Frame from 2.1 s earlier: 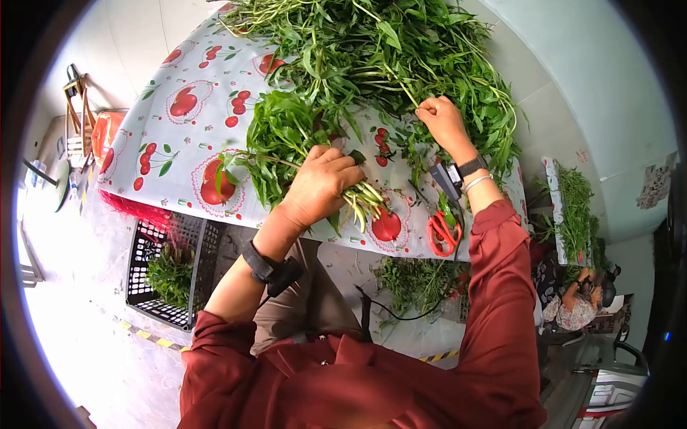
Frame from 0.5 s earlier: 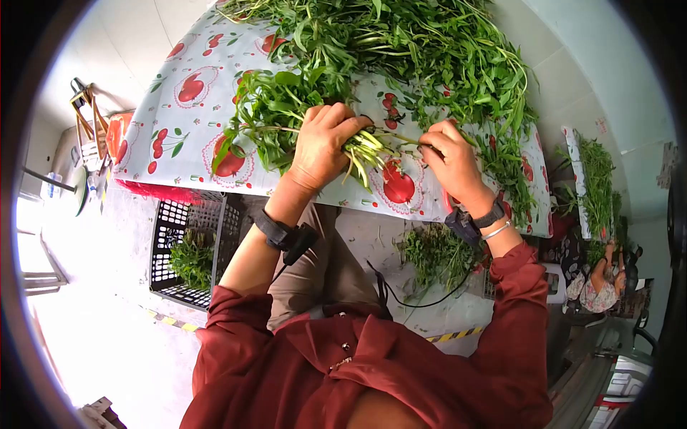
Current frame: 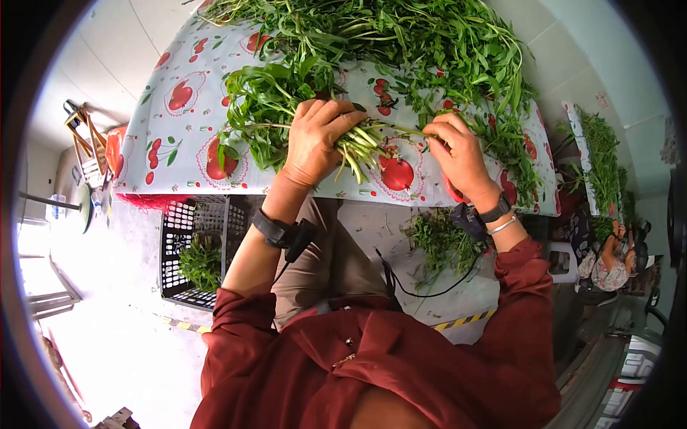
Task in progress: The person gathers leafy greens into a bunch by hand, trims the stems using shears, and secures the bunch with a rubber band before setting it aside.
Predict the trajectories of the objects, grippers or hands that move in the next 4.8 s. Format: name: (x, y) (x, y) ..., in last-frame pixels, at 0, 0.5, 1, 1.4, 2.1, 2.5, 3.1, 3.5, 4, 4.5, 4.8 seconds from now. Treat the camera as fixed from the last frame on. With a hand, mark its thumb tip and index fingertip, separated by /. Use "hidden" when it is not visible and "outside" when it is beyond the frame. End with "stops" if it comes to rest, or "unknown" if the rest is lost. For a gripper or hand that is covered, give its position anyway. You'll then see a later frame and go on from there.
red-handled shears: (451, 187) (451, 187) (457, 172) (460, 172) (457, 199) (442, 193) (442, 168) (479, 159) (464, 158) stops
left hand: (360, 140)/(363, 116) (357, 139)/(363, 115) (358, 139)/(363, 116) (355, 137)/(362, 114) (356, 138)/(361, 113) (356, 137)/(361, 113) (357, 137)/(360, 113) (359, 135)/(364, 100) (361, 138)/(367, 106) (357, 139)/(361, 116) (360, 138)/(366, 116)
right hand: (431, 141)/(428, 132) (454, 158)/(456, 139) (467, 182)/(472, 168) (470, 185)/(474, 177) (459, 211)/(446, 215) (456, 191)/(430, 218) (438, 168)/(437, 192) (480, 162)/(484, 165) (402, 116)/(399, 109) (383, 132)/(378, 130) (421, 122)/(415, 119)

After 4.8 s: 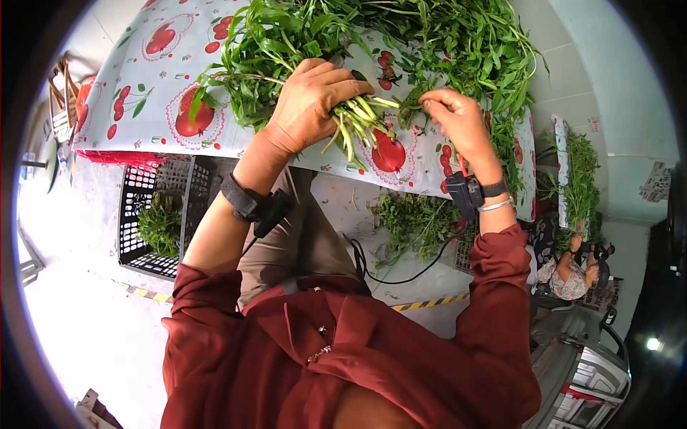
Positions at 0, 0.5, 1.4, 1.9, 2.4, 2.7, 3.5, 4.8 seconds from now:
left hand: (362, 110)/(372, 87) (358, 109)/(362, 90) (358, 108)/(360, 91) (364, 117)/(377, 68) (359, 111)/(371, 73) (359, 109)/(365, 82) (357, 115)/(362, 92) (356, 113)/(353, 96)
right hand: (426, 105)/(419, 101) (442, 91)/(445, 87) (526, 77)/(515, 64) (383, 89)/(376, 79) (370, 108)/(366, 89) (386, 114)/(375, 89) (373, 120)/(384, 110) (436, 5)/outside

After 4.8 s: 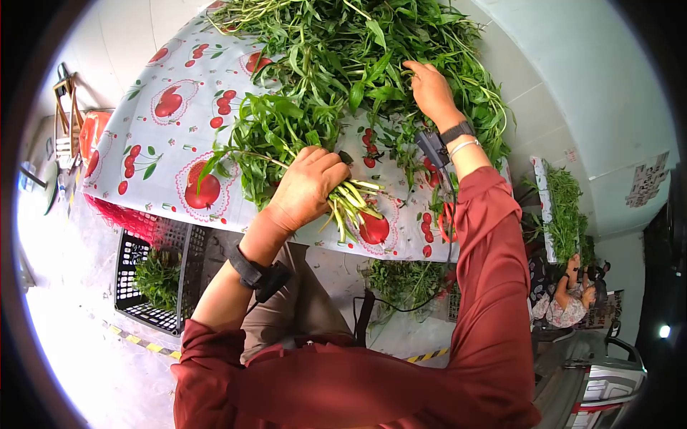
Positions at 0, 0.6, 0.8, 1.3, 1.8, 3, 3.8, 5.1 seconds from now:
long leafy stalk: hidden (453, 120) (489, 145) (529, 166) (565, 165) (325, 109) (326, 123) hidden
left hand: (344, 193)/(341, 178) (343, 193)/(341, 177) (343, 192)/(341, 178) (345, 191)/(341, 176) (346, 192)/(340, 178) (347, 196)/(355, 166) (346, 193)/(355, 159) (344, 188)/(349, 168)
right hand: (412, 78)/(407, 65) (458, 138)/(468, 135) (513, 168)/(519, 172) (596, 253)/(594, 253) (629, 316)/(620, 313) (378, 160)/(382, 154) (377, 190)/(380, 174) (465, 190)/(467, 185)

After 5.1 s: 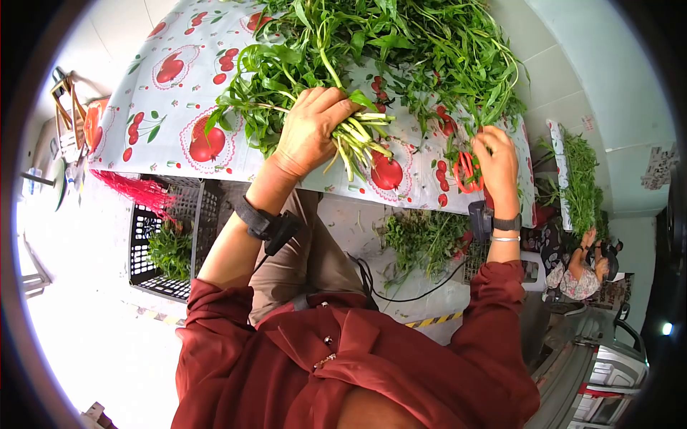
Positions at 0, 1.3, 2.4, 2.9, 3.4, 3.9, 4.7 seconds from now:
red-handled shears: (465, 166) (473, 160) (388, 49) (380, 41) (369, 46) (383, 45) (430, 140)
left hand: (353, 131)/(357, 109) (354, 142)/(359, 121) (349, 138)/(364, 126) (350, 137)/(362, 127) (351, 140)/(365, 127) (349, 140)/(366, 128) (359, 145)/(370, 125)
right hand: (480, 138)/(482, 134) (474, 162)/(470, 159) (382, 70)/(387, 43) (384, 47)/(387, 41) (375, 51)/(377, 46) (384, 50)/(382, 44) (422, 103)/(418, 94)

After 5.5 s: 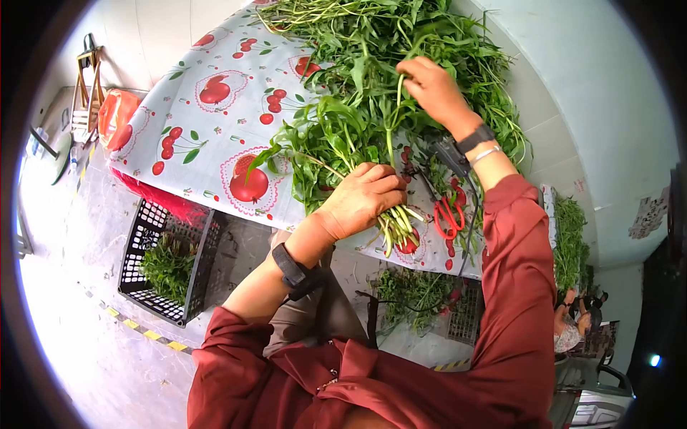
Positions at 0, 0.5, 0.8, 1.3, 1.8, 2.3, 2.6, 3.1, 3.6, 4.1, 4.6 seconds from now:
left hand: (385, 209)/(404, 198) (394, 213)/(403, 196) (396, 211)/(411, 179) (396, 213)/(413, 176) (395, 213)/(407, 190) (394, 214)/(406, 197) (392, 215)/(406, 197) (390, 214)/(404, 198) (390, 213)/(403, 197) (394, 212)/(406, 196) (396, 211)/(405, 192)
right hand: (407, 82)/(398, 70) (473, 131)/(480, 126) (420, 194)/(426, 185) (404, 209)/(409, 194) (422, 208)/(421, 193) (446, 167)/(445, 162) (410, 110)/(407, 106) (398, 122)/(395, 118) (398, 133)/(396, 127) (419, 137)/(417, 135) (420, 133)/(418, 134)

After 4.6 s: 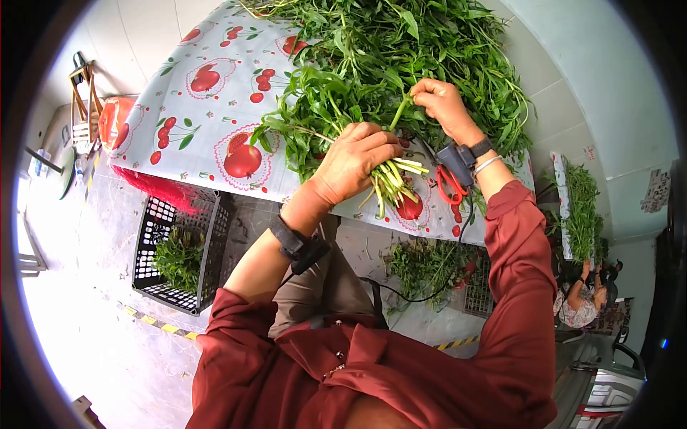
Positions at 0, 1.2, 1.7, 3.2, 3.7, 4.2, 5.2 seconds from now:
bunch of leafy greens: (335, 131) (334, 132) (338, 135) (351, 118) (229, 74) (130, 60) (182, 82)
left hand: (391, 174)/(399, 153) (390, 170)/(399, 147) (393, 175)/(407, 147) (361, 114)/(367, 101) (203, 29)/(217, 30) (149, 41)/(152, 21) (226, 87)/(231, 72)
right hand: (413, 96)/(411, 97) (455, 115)/(448, 110) (416, 176)/(412, 165) (440, 217)/(450, 199) (445, 218)/(450, 203) (442, 218)/(446, 204) (440, 219)/(441, 206)

